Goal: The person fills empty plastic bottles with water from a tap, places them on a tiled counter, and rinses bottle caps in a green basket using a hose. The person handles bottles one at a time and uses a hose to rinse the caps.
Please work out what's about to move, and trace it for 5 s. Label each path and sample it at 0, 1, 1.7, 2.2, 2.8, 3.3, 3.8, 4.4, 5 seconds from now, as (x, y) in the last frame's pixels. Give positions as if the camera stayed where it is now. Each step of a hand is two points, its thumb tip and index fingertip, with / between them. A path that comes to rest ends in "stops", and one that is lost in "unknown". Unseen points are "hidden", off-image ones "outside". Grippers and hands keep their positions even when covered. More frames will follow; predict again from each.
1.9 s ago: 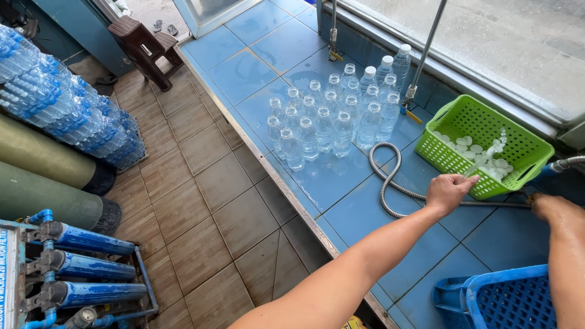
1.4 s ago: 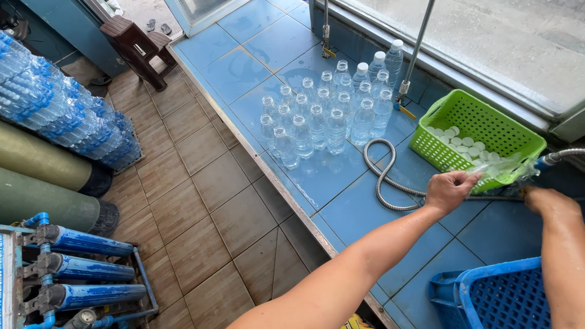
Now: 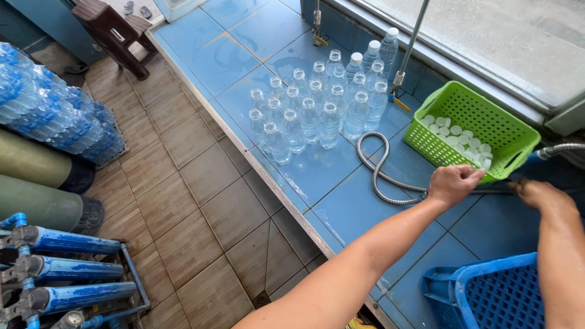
flexible metal hose with nozzle: (470, 175) (465, 167) (471, 159) (483, 157) (482, 160) (474, 156) (446, 143) (427, 161) (401, 147)
yellow valve lever: hidden hidden hidden hidden hidden (540, 180) (540, 180) (540, 180) (524, 173)
left hand: (484, 170)/(467, 187) (477, 158)/(468, 172) (485, 153)/(464, 170) (505, 154)/(480, 164) (505, 158)/(480, 169) (502, 152)/(485, 168) (465, 123)/(467, 145) (425, 175)/(432, 155) (411, 158)/(411, 153)
right hand: (505, 183)/(519, 181) (513, 182)/(518, 179) (514, 178)/(524, 173) (515, 175)/(527, 176) (531, 178)/(529, 183) (491, 192)/(494, 186) (420, 171)/(423, 169) (413, 162)/(419, 163) (545, 169)/(568, 174)

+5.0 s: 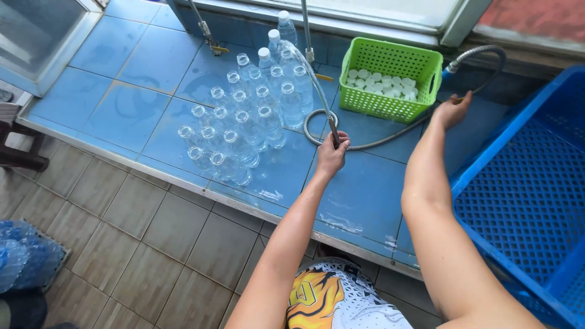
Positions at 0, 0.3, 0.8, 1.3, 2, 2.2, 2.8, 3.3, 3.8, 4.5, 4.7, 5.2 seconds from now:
flexible metal hose with nozzle: (335, 133) (327, 132) (326, 132) (328, 130) (324, 117) (322, 115) (347, 105) (332, 116) (333, 119) (323, 104) (324, 104) (321, 99)
yellow valve lever: (442, 102) (450, 103) (450, 103) (452, 104) (452, 108) (452, 108) (452, 108) (452, 108) (451, 116) (454, 107) (453, 106) (449, 108)
left hand: (349, 139)/(346, 135) (342, 139)/(340, 136) (342, 139)/(339, 135) (343, 138)/(340, 133) (334, 119)/(340, 123) (333, 117)/(337, 119) (299, 171)/(301, 167) (340, 124)/(335, 120) (342, 127)/(347, 130) (334, 111)/(342, 116) (334, 110)/(342, 115) (331, 104)/(339, 109)
right hand: (456, 91)/(474, 87) (465, 99)/(470, 89) (466, 99)/(469, 89) (467, 99)/(471, 90) (330, 143)/(334, 126) (328, 133)/(327, 119) (353, 117)/(353, 107) (338, 128)/(338, 116) (474, 103)/(476, 108) (475, 100)/(467, 100) (475, 99)/(467, 99) (468, 99)/(465, 104)

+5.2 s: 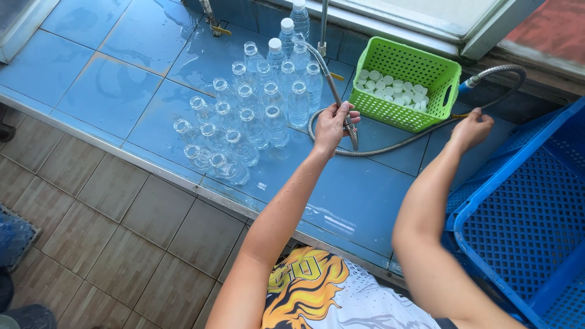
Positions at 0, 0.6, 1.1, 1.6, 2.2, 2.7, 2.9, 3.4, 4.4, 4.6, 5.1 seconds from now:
flexible metal hose with nozzle: (335, 95) (336, 98) (362, 90) (361, 88) (361, 94) (367, 110) (368, 108) (365, 109) (352, 110) (344, 106) (344, 104)
left hand: (346, 103)/(353, 107) (350, 103)/(353, 106) (234, 243)/(240, 236) unknown
right hand: (481, 108)/(476, 113) (346, 123)/(352, 112) (370, 107)/(374, 97) (368, 106)/(372, 93) (369, 115)/(373, 101) (376, 132)/(382, 118) (376, 132)/(383, 118) (375, 132)/(381, 118) (364, 131)/(368, 118) (355, 127)/(360, 115) (356, 126)/(361, 113)

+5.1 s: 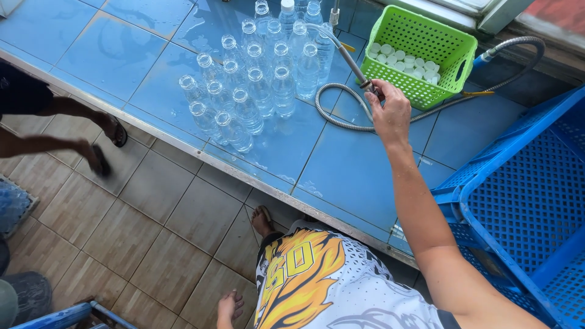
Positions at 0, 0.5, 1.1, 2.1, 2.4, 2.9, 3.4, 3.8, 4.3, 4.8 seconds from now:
flexible metal hose with nozzle: (356, 70) (355, 68) (355, 68) (334, 100) (318, 115) (311, 121) (311, 120) (311, 118) (313, 115) (313, 80)
left hand: (235, 285)/(237, 289) (233, 282)/(236, 286) (235, 280)/(238, 284) (150, 91)/(153, 91) (157, 93)/(160, 92) (124, 84)/(124, 87) (128, 84)/(128, 90) stops
right hand: (366, 94)/(372, 81) (365, 93)/(371, 81) (365, 94)/(372, 75) (330, 122)/(341, 111) (311, 136)/(322, 125) (299, 143)/(311, 132) (298, 142)/(311, 132) (299, 141)/(312, 130) (303, 138)/(314, 126) (312, 105)/(317, 89)

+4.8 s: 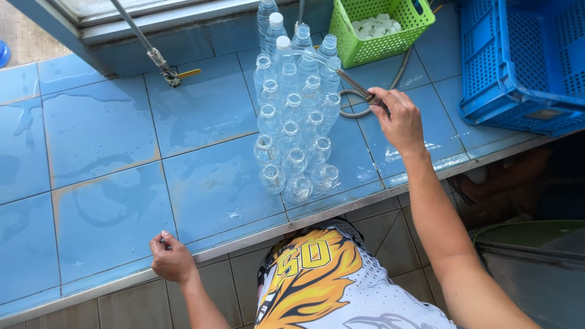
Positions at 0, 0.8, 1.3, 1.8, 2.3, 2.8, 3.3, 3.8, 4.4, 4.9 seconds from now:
flexible metal hose with nozzle: (357, 88) (337, 79) (335, 78) (340, 85) (367, 100) (380, 89) (361, 74) (352, 117) (335, 116) (334, 115)
right hand: (371, 107)/(371, 91) (354, 96)/(350, 79) (352, 97)/(348, 79) (356, 104)/(353, 87) (380, 120)/(380, 103) (389, 113)/(391, 97) (369, 96)/(370, 80) (364, 136)/(364, 121) (350, 136)/(349, 123) (348, 135)/(348, 122)

